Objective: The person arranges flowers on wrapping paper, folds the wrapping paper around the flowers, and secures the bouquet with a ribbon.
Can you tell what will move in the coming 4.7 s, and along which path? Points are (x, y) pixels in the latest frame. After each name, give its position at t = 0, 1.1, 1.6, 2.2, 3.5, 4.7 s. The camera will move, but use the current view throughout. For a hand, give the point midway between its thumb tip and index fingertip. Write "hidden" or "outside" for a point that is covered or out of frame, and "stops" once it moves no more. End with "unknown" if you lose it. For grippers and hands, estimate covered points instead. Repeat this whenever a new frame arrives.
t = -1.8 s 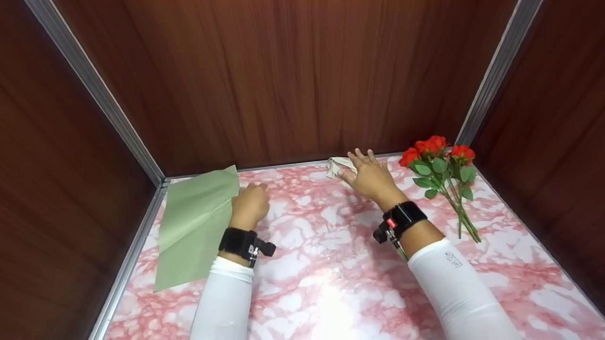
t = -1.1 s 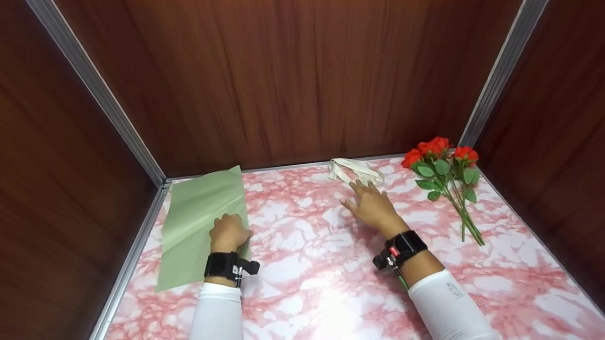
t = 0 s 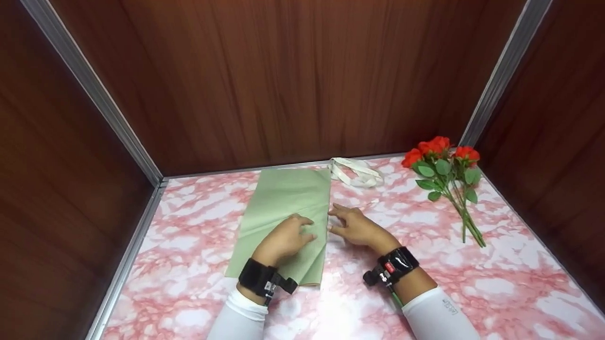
green wrapping paper sheet: (285, 225) (298, 220) (299, 204) (290, 211) (270, 236) (271, 243)
left hand: (317, 224) (263, 182) (240, 178) (224, 201) (272, 240) (280, 242)
right hand: (333, 215) (341, 198) (345, 191) (351, 194) (339, 221) (336, 231)

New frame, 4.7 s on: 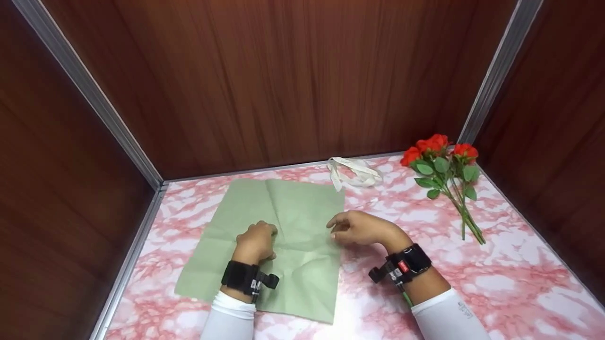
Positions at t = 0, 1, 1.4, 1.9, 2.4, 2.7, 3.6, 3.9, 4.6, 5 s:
green wrapping paper sheet: (270, 244) (304, 239) (307, 238) (307, 237) (309, 236) (309, 236) (311, 233) stops
red rose with leafy stem: (464, 184) (464, 184) (464, 184) (464, 184) (464, 184) (464, 184) (463, 184) (449, 175) (425, 159) (354, 171)
left hand: (280, 242) (288, 239) (290, 235) (290, 235) (291, 234) (288, 234) (294, 235) (300, 237) (294, 241) (293, 241)
right hand: (335, 231) (362, 231) (364, 228) (388, 202) (434, 192) (457, 194) (470, 212) unknown

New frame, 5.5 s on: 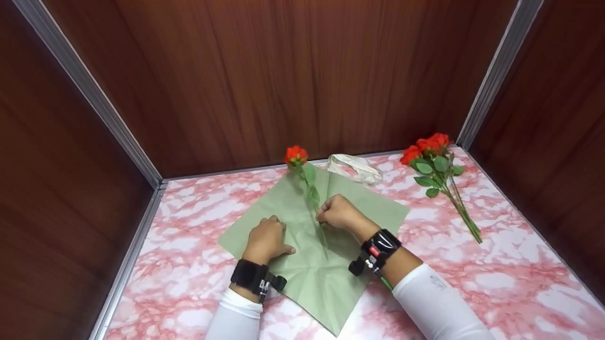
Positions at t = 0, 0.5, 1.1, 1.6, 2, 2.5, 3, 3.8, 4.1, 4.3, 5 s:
red rose with leafy stem: (311, 195) (296, 203) (287, 206) stops
red rose with leafy stem: (446, 176) (446, 176) (446, 176) (446, 176) (446, 176) (446, 176) (446, 176) (444, 176) (444, 176) (443, 177) (441, 149)
right hand: (324, 218) (312, 228) (308, 233) (309, 233) (328, 219) (378, 196) (430, 187) (460, 199) (460, 200) (460, 198) (448, 175)

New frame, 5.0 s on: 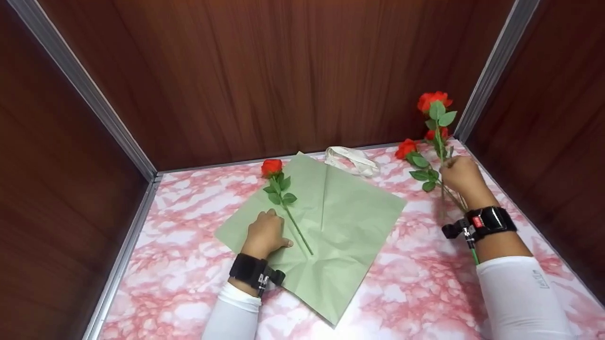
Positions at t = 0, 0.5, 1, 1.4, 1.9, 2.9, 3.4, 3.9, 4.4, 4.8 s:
red rose with leafy stem: (440, 142) (387, 148) (329, 172) (312, 186) (308, 191) (295, 197) stops
red rose with leafy stem: (446, 156) (446, 156) (446, 156) (446, 156) (446, 156) (446, 156) (446, 156) (446, 156) (446, 156) (450, 169)
right hand: (445, 168) (392, 173) (338, 188) (321, 200) (314, 210) (310, 209) (351, 192) (419, 181) (458, 188) (467, 195)

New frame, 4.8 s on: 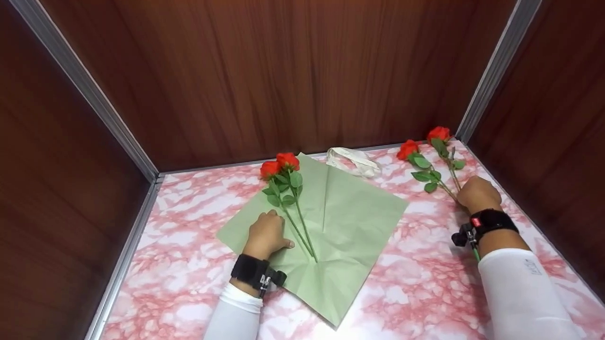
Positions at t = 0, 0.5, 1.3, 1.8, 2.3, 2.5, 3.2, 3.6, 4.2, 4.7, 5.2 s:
red rose with leafy stem: (452, 170) (453, 171) (437, 142) (364, 163) (320, 189) (317, 192) stops
right hand: (470, 196) (472, 196) (439, 175) (369, 190) (325, 210) (321, 213) (322, 213) (353, 197) (430, 179) (451, 191) (461, 196)

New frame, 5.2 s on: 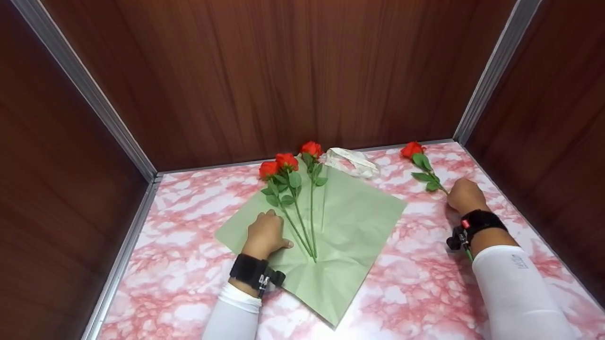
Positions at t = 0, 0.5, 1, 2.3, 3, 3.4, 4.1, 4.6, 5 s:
red rose with leafy stem: (438, 181) (437, 182) (433, 167) (304, 191) stops
right hand: (459, 197) (458, 196) (446, 189) (316, 207) (321, 210) (342, 220) (355, 222) (356, 235) (361, 245)

